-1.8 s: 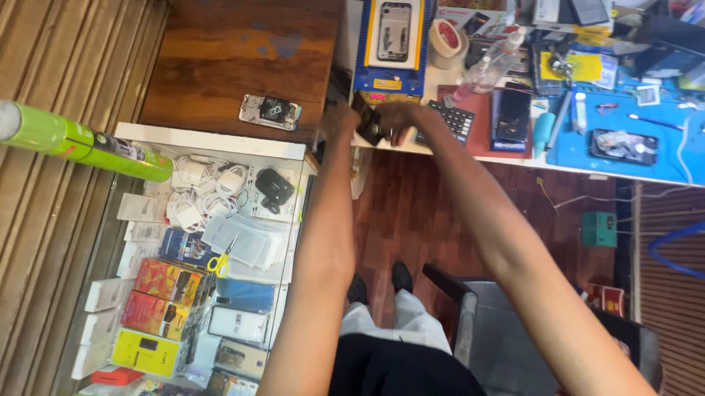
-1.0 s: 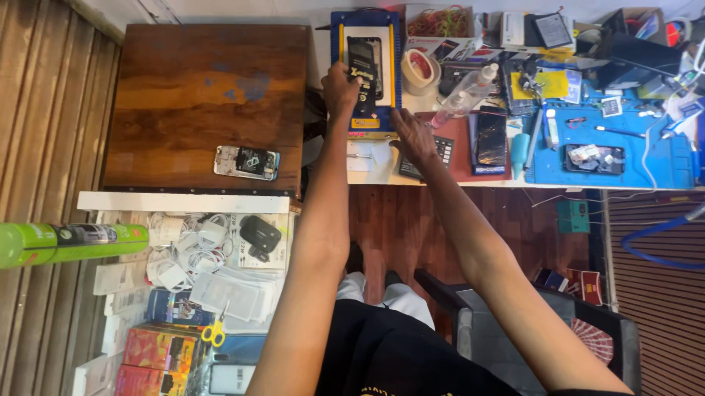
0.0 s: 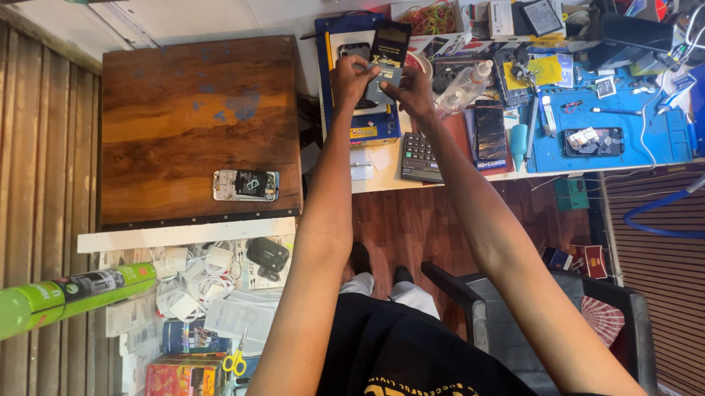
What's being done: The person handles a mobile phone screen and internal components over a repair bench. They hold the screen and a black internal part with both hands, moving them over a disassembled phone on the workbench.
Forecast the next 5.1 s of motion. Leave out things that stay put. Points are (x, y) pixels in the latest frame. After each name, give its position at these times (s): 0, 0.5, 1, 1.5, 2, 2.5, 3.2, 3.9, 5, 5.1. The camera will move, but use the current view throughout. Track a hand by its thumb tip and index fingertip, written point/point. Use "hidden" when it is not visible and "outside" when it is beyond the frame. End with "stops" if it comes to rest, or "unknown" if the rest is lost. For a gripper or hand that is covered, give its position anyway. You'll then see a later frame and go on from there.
black screen protector sheet with gold lettering: (387, 62) (405, 55) (404, 54) (406, 49) (394, 68) (522, 104) (589, 105) (595, 94) (645, 76) (646, 76)
black phone screen assembly: (352, 62) (355, 60) (358, 59) (366, 60) (384, 101) (497, 118) hidden hidden hidden hidden
left hand: (376, 65)/(365, 66) (375, 73)/(340, 48) (383, 73)/(341, 43) (363, 52)/(368, 44) (396, 81)/(393, 69) (522, 109)/(530, 87) (583, 113)/(591, 96) (598, 108)/(603, 93) (663, 77)/(665, 60) (665, 78)/(667, 62)
right hand: (384, 82)/(392, 76) (399, 76)/(407, 65) (399, 76)/(409, 68) (403, 68)/(406, 59) (397, 93)/(415, 75) (555, 113)/(550, 117) (620, 111)/(611, 122) (642, 92)/(630, 107) (693, 66)/(673, 80) (694, 66)/(675, 80)

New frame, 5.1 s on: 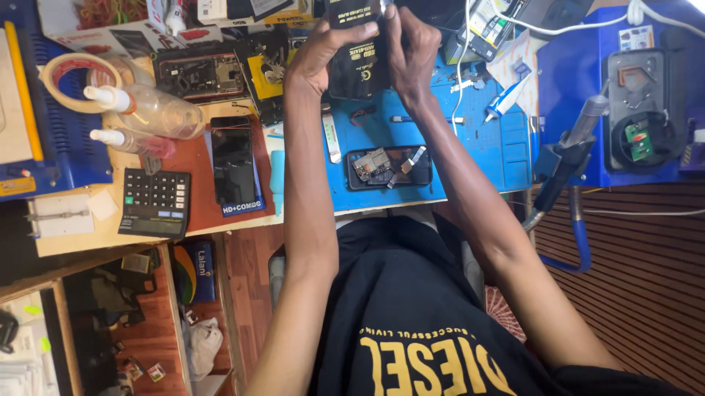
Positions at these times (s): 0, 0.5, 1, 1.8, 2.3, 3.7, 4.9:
black screen protector sheet with gold lettering: (358, 40) (375, 30) (359, 23) (368, 67) (413, 14) (449, 6) (446, 66)
black phone screen assembly: hidden hidden hidden (360, 88) (367, 89) (372, 104) (370, 105)
left hand: (371, 33)/(375, 16) (364, 5)/outside (368, 5)/outside (383, 63)/(371, 35) (372, 55)/(373, 21) (389, 84)/(394, 42) (388, 84)/(390, 50)

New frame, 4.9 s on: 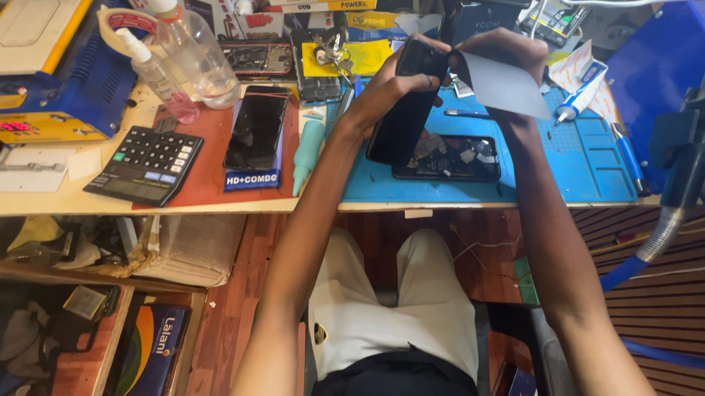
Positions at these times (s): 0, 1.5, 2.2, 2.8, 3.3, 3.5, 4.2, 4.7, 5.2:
black screen protector sheet with gold lettering: (498, 81) (480, 91) (507, 65) (495, 53) (497, 51) (500, 52) (505, 55) (503, 56) (501, 50)
left hand: (432, 85)/(444, 51) (430, 90)/(433, 53) (431, 93)/(441, 59) (434, 87)/(444, 53) (436, 80)/(430, 41) (439, 77)/(425, 42) (437, 70)/(423, 42) (435, 64)/(424, 36) (433, 53)/(432, 46)
right hand: (455, 59)/(464, 55) (459, 66)/(456, 60) (450, 67)/(459, 60) (456, 69)/(484, 42) (456, 60)/(474, 43) (457, 56)/(474, 40) (463, 49)/(483, 38) (458, 51)/(472, 38) (451, 53)/(468, 36)

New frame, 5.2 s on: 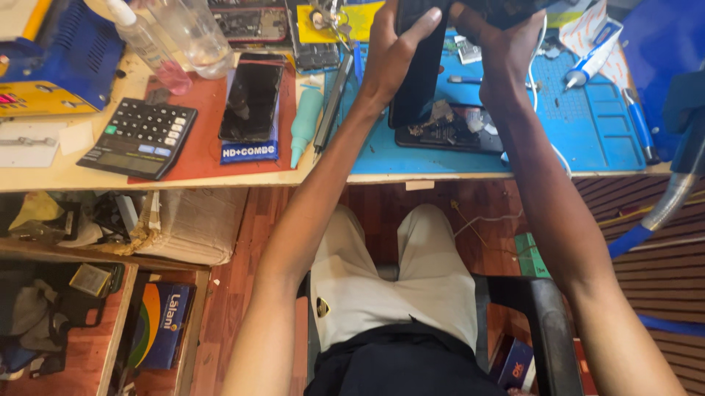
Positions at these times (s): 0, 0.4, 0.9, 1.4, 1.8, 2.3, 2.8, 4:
black screen protector sheet with gold lettering: (509, 10) (512, 5) (504, 8) (493, 12) (489, 16) (485, 17) (482, 20) (471, 29)
black phone screen assembly: (419, 61) (418, 59) (418, 60) (416, 61) (414, 63) (414, 62) (411, 60) (399, 55)
left hand: (436, 15)/(435, 8) (432, 3)/outside outside outside (392, 5)/outside (389, 7)/outside (385, 3)/(409, 0) outside/(398, 6)
right hand: (456, 14)/outside (450, 19)/outside (450, 21)/outside (446, 25)/outside (443, 30)/(456, 7) (443, 32)/(455, 12) (440, 36)/(449, 11) (438, 42)/(448, 20)

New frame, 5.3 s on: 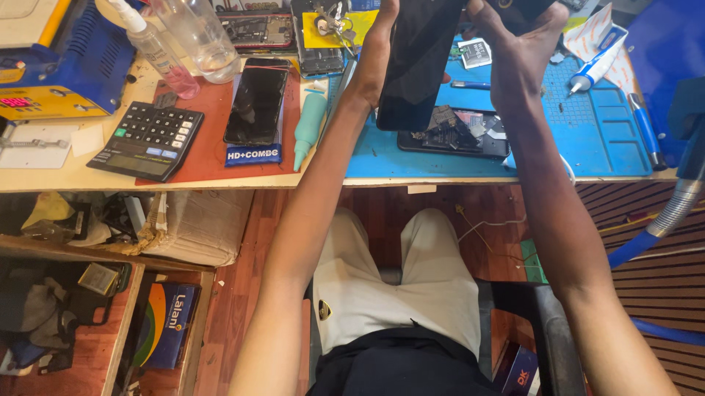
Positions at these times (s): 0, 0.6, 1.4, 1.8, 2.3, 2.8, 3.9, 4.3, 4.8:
black screen protector sheet with gold lettering: (520, 11) (514, 17) (505, 21) (492, 28) (487, 31) (480, 32) (465, 36) (458, 44) (458, 46)
black phone screen assembly: (419, 61) (416, 62) (416, 63) (411, 67) (411, 67) (407, 67) (398, 59) (392, 61) (382, 57)
left hand: outside/(441, 17) outside/(435, 20) (409, 12)/outside (413, 15)/(421, 8) (413, 14)/(421, 15) (410, 12)/(420, 23) outside/(396, 13) (361, 10)/(360, 30) (340, 13)/(355, 20)
right hand: (477, 6)/outside (467, 9)/(476, 3) (456, 22)/(471, 6) (457, 29)/(490, 2) (450, 36)/(484, 9) (444, 39)/(474, 13) (426, 59)/(432, 45) (420, 68)/(427, 63) (419, 69)/(431, 54)

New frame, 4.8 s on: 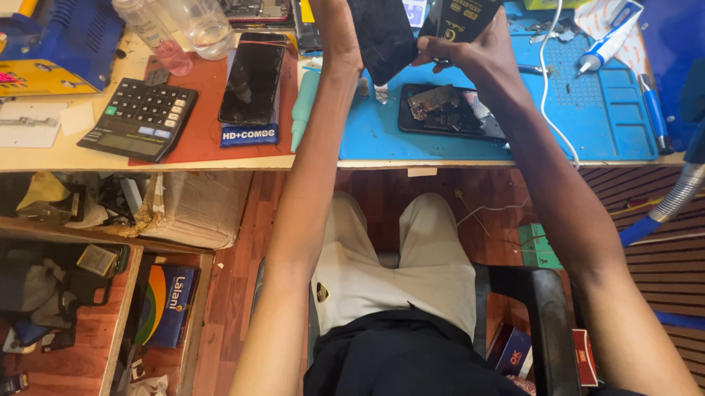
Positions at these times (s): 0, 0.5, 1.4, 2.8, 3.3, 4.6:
black screen protector sheet with gold lettering: (465, 18) (465, 13) (486, 12) hidden (531, 5) (500, 11)
black phone screen assembly: (382, 32) (397, 36) (411, 44) (412, 50) (415, 48) (409, 60)
left hand: outside outside outside/(430, 7) outside/(439, 13) (423, 25)/(445, 5) (424, 75)/outside
right hand: (422, 44)/(436, 27) (433, 30)/outside (448, 16)/outside outside outside (473, 37)/(484, 7)

